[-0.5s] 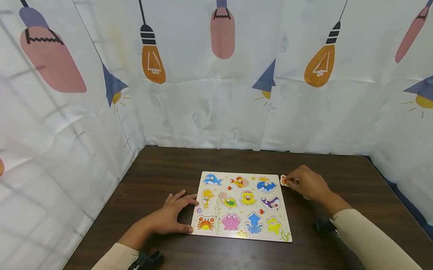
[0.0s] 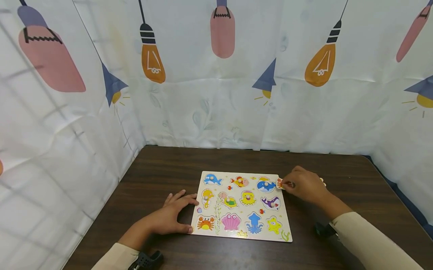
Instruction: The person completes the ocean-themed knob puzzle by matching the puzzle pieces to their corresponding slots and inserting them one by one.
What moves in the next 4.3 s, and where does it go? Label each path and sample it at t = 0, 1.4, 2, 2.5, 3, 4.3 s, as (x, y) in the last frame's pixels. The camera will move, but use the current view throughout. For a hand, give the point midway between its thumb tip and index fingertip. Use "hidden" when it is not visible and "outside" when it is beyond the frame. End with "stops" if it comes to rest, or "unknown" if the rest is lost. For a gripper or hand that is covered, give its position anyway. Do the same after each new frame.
orange crab puzzle piece: (281, 184) (262, 194) (251, 198) (244, 200) (236, 205) (220, 214)
right hand: (278, 187) (256, 200) (246, 205) (238, 208) (229, 211) (213, 219)

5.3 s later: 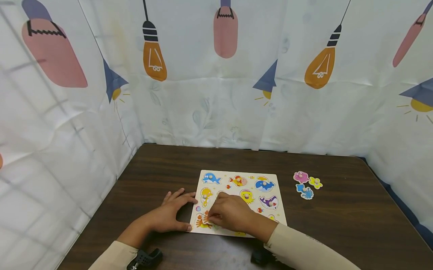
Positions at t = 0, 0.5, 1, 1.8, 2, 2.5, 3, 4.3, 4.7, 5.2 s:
right hand: (201, 222) (196, 224) (194, 224) (207, 223) (215, 221) (234, 213) (255, 200) (289, 181) (293, 178) (294, 179)

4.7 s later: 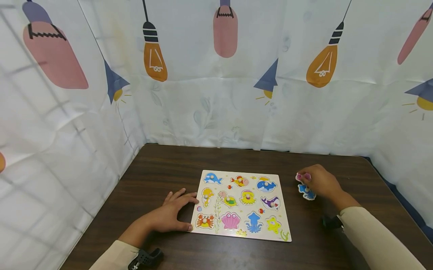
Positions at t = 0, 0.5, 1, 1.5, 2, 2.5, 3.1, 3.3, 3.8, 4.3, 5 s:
pink shell puzzle piece: (303, 177) (302, 177) (296, 179) (291, 184) (287, 188) (280, 192) (273, 196) (270, 198) (263, 203) (257, 207) (248, 212)
right hand: (295, 179) (296, 179) (292, 181) (287, 187) (282, 191) (276, 195) (268, 200) (265, 203) (258, 207) (252, 211) (242, 216)

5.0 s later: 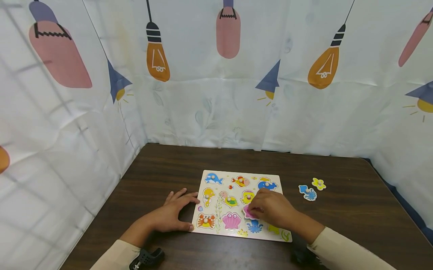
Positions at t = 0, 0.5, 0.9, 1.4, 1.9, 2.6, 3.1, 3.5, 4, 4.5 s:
pink shell puzzle piece: (249, 212) (244, 215) (237, 218) (231, 221) stops
right hand: (243, 216) (237, 219) (231, 222) (224, 223) (220, 225) (229, 224) (247, 217) (268, 207) (284, 201) (297, 196)

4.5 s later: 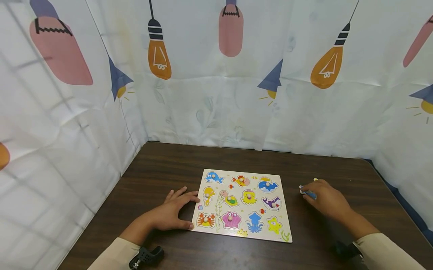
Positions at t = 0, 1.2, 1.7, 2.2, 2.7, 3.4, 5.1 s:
blue squid puzzle piece: (308, 193) (304, 198) (299, 201) (294, 204) (287, 207) (277, 212) (258, 221)
right hand: (298, 196) (299, 202) (295, 205) (290, 207) (284, 210) (272, 216) (252, 225)

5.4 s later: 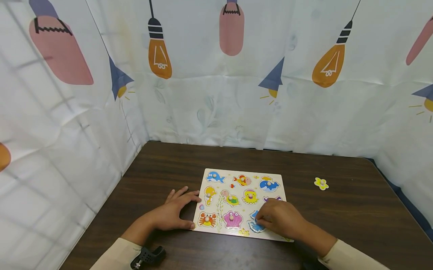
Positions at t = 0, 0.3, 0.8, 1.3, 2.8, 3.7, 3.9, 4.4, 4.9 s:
yellow starfish puzzle piece: (321, 184) (321, 184) (321, 184) (321, 184) (323, 185) (320, 186) (320, 187) (318, 188) (309, 197)
right hand: (251, 226) (250, 226) (250, 226) (265, 219) (310, 189) (316, 188) (316, 189) (314, 192) (304, 202)

